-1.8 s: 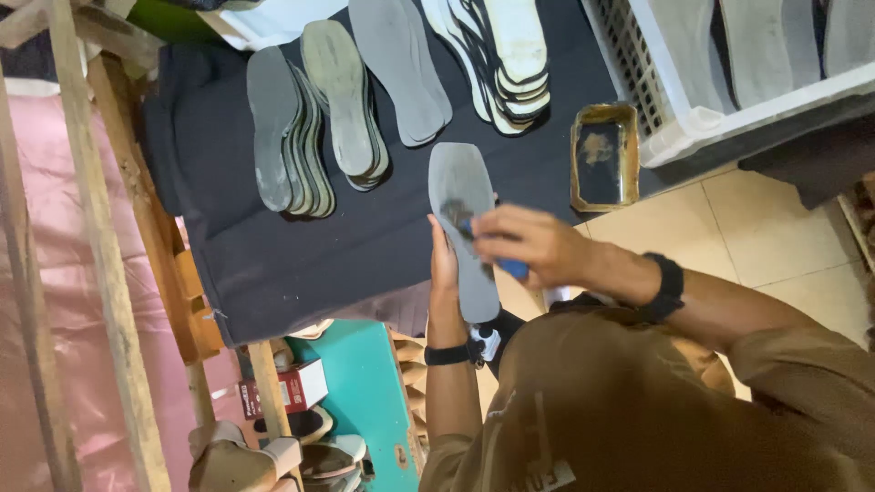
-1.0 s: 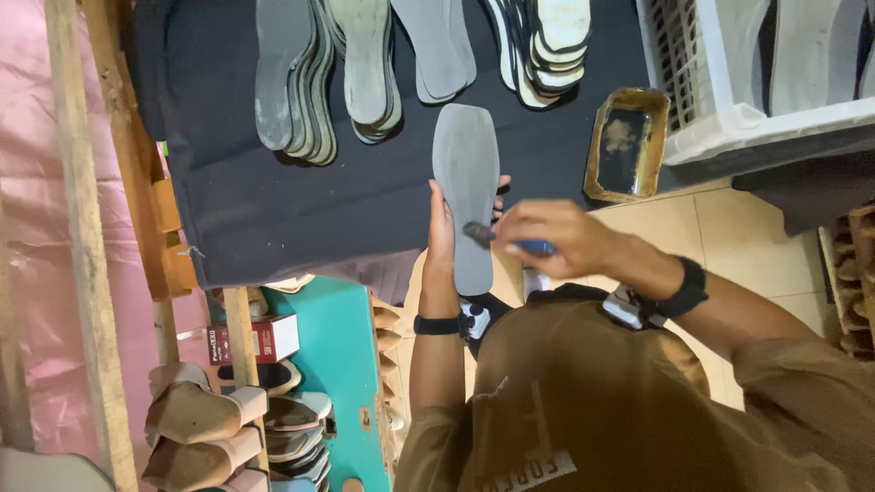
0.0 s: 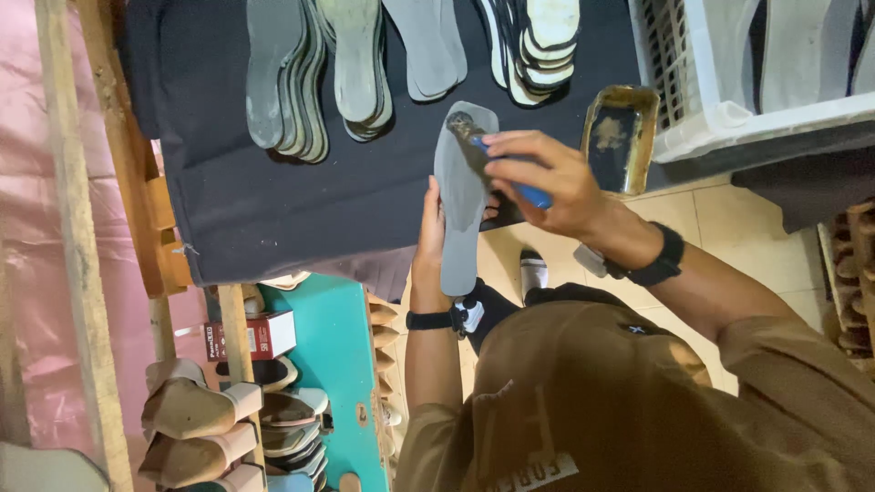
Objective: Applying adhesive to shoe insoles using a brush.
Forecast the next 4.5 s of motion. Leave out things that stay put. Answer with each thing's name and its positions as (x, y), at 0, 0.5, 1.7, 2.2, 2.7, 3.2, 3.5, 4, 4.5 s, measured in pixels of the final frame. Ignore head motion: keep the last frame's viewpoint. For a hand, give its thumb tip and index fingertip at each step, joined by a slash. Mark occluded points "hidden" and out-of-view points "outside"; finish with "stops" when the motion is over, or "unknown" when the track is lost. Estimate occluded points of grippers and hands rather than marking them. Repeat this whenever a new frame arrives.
blue-handled glue brush: (500, 163) (499, 234) (497, 225) (498, 264) (499, 296) (497, 292) (517, 238) (500, 272) (489, 306)
gray insole: (463, 195) (453, 196) (469, 180) stops
left hand: (429, 180)/(475, 178) (412, 175)/(479, 172) (429, 166)/(496, 161) (431, 168)/(492, 161) (432, 167)/(495, 158) (429, 170)/(493, 158) (430, 169)/(498, 162) (428, 170)/(491, 158) (426, 171)/(489, 156)
right hand: (498, 181)/(492, 167) (494, 250)/(489, 236) (493, 227)/(488, 218) (501, 268)/(492, 262) (497, 310)/(491, 301) (495, 300)/(486, 292) (518, 241)/(511, 235) (500, 274)/(492, 270) (485, 312)/(478, 308)

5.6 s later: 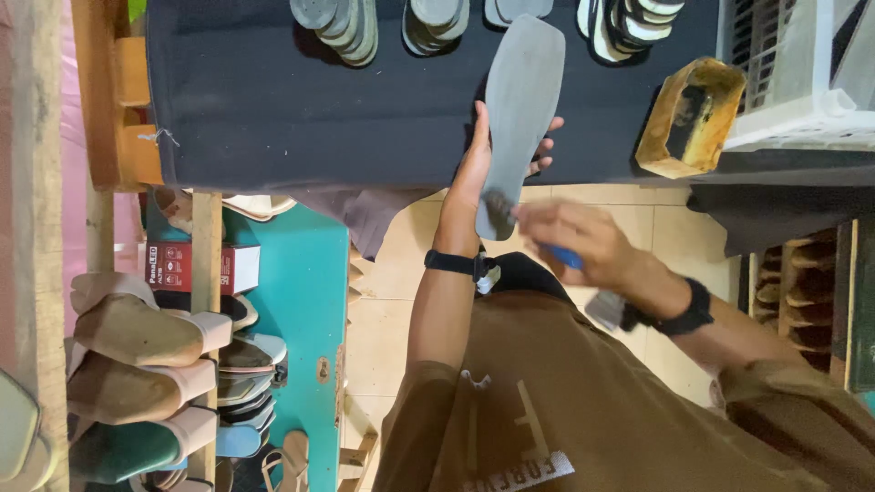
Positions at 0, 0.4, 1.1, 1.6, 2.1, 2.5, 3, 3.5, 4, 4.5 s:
blue-handled glue brush: (535, 232) (558, 203) (561, 180) (573, 159) (562, 216) (596, 95) (582, 118) (601, 118) (541, 245) (569, 236)
gray insole: (517, 124) (521, 122) (516, 128) (521, 140) (518, 140) (516, 145) (514, 145) (510, 143) stops
left hand: (479, 100)/(554, 110) (482, 101)/(555, 110) (478, 106)/(543, 108) (488, 108)/(546, 111) (481, 108)/(544, 116) (490, 115)/(543, 122) (488, 110)/(544, 125) (481, 115)/(537, 125) (478, 112)/(543, 120) (479, 116)/(551, 130)
right hand: (532, 234)/(531, 225) (550, 204)/(547, 196) (564, 183)/(568, 172) (576, 163)/(579, 148) (563, 235)/(563, 219) (610, 104)/(614, 82) (590, 122)/(596, 106) (604, 146)/(611, 133) (554, 262)/(552, 247) (584, 252)/(584, 236)

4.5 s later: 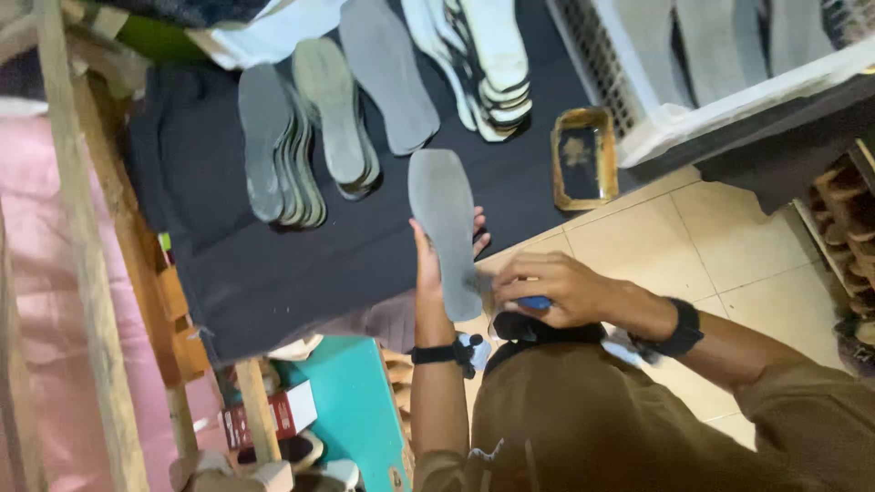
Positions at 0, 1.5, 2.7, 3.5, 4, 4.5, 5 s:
blue-handled glue brush: (514, 292) (541, 161) stops
gray insole: (447, 230) (522, 265) outside outside (748, 24) stops
gray insole: (390, 75) (390, 75) (390, 75) (390, 75) (390, 75) (390, 75) (349, 96)
left hand: (410, 220)/(472, 207) (496, 244)/(560, 248) (468, 255)/(484, 247) (488, 251)/(500, 243) (440, 265)/(450, 249) (326, 301)/(337, 285) (284, 319)/(301, 307)
right hand: (512, 312)/(501, 301) (607, 231)/(607, 188) outside outside (785, 87)/(747, 67) (568, 184)/(558, 183) (361, 132)/(368, 124)

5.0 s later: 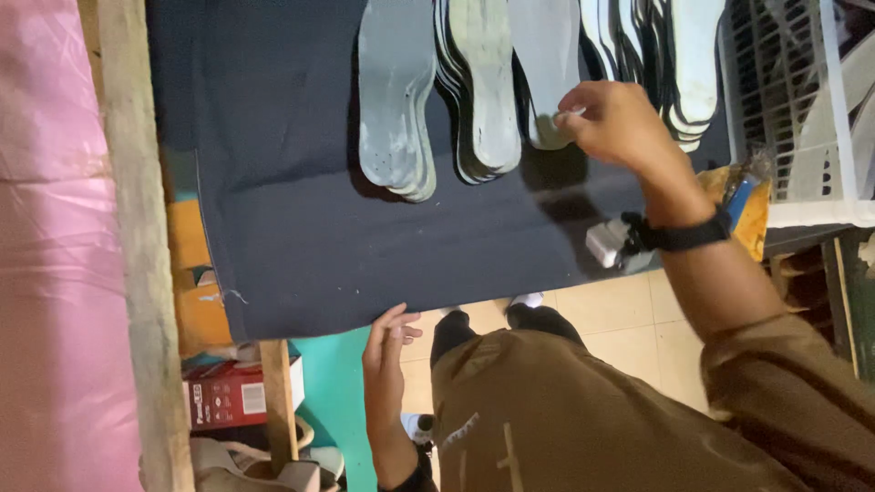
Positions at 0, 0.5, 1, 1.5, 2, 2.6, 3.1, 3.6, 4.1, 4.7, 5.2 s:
blue-handled glue brush: (741, 198) (741, 198) (741, 198) (741, 198) (741, 198) (739, 224) (823, 257) (786, 255) (784, 256) (843, 300) (848, 286)
gray insole: (547, 57) (544, 51) (537, 47) (490, 216) (559, 265) (610, 245) (587, 242) (572, 237) (579, 243) (572, 243) (572, 238)
left hand: (394, 324)/(404, 307) (378, 323)/(393, 306) (391, 324)/(398, 302) (494, 334)/(471, 277) (588, 269)/(587, 239) (632, 246)/(624, 242) (601, 244)/(599, 225) (563, 250)/(590, 219) (573, 256)/(599, 223) (567, 253)/(594, 224) (559, 244)/(601, 223)
right hand: (564, 114)/(566, 103) (552, 124)/(564, 119) (547, 129)/(572, 105) (587, 303)/(589, 258) (754, 319)/(773, 280) (758, 286)/(757, 253) (867, 272)/outside (819, 276)/(838, 264) (821, 272)/(835, 258) (866, 304)/outside outside

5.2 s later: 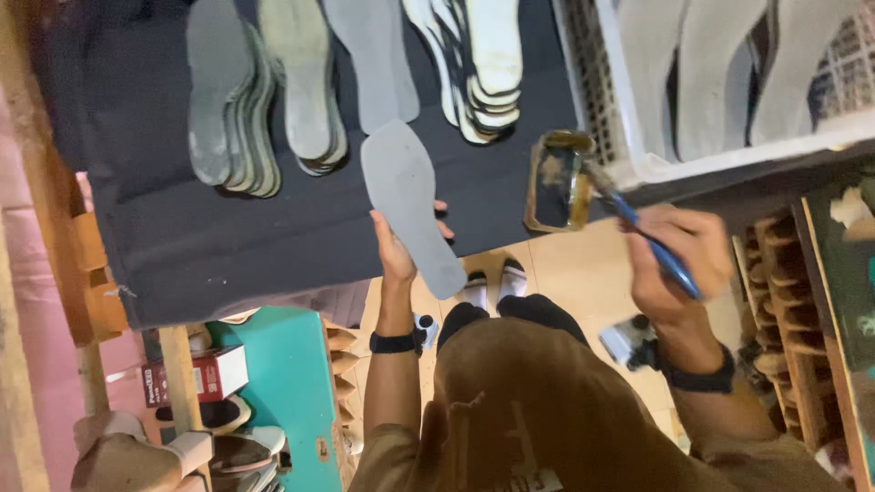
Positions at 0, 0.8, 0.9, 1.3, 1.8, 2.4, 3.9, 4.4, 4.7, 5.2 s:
blue-handled glue brush: (640, 230) (620, 185) (627, 189) (467, 213) (426, 258) (431, 259) (439, 244) (441, 220) (445, 306) (449, 251)
gray insole: (409, 208) (419, 206) (421, 215) (424, 222) (423, 215) (426, 218) (423, 219) (426, 217) (416, 218) (425, 214)
left hand: (367, 212)/(426, 190) (375, 207)/(431, 187) (377, 207)/(434, 190) (385, 205)/(435, 196) (378, 204)/(426, 195) (387, 204)/(426, 196) (382, 195)/(435, 188) (389, 200)/(433, 193) (379, 197)/(431, 183) (375, 196)/(439, 189)
right hand: (625, 225)/(633, 220) (608, 194)/(614, 194) (605, 189)/(612, 189) (455, 233)/(450, 218) (420, 277)/(406, 266) (425, 275)/(414, 266) (442, 271)/(428, 260) (441, 245)/(427, 233) (453, 324)/(432, 314) (448, 277)/(430, 264)

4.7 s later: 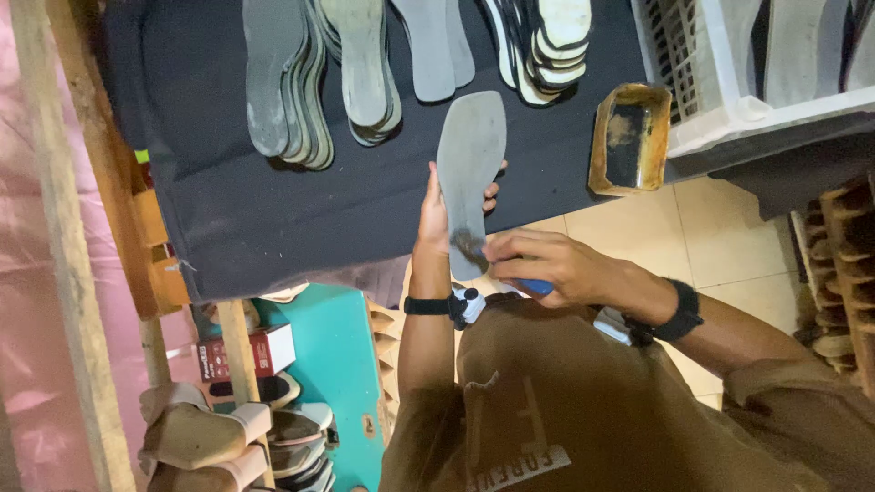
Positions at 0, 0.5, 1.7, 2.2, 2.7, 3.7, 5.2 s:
blue-handled glue brush: (503, 267) (504, 213) (502, 258) (506, 234) (527, 240) (530, 272) (563, 149)
gray insole: (468, 182) (477, 178) (476, 167) (475, 169) (480, 171) (475, 168) (485, 179)
left hand: (430, 159)/(484, 145) (426, 159)/(492, 152) (434, 159)/(486, 134) (431, 158)/(492, 139) (433, 158)/(496, 144) (428, 155)/(494, 140) (445, 161)/(504, 157)
right hand: (515, 283)/(496, 270) (510, 234)/(495, 219) (503, 271)/(498, 269) (506, 246)/(505, 246) (525, 247)/(522, 245) (532, 283)/(525, 276) (556, 168)/(552, 152)

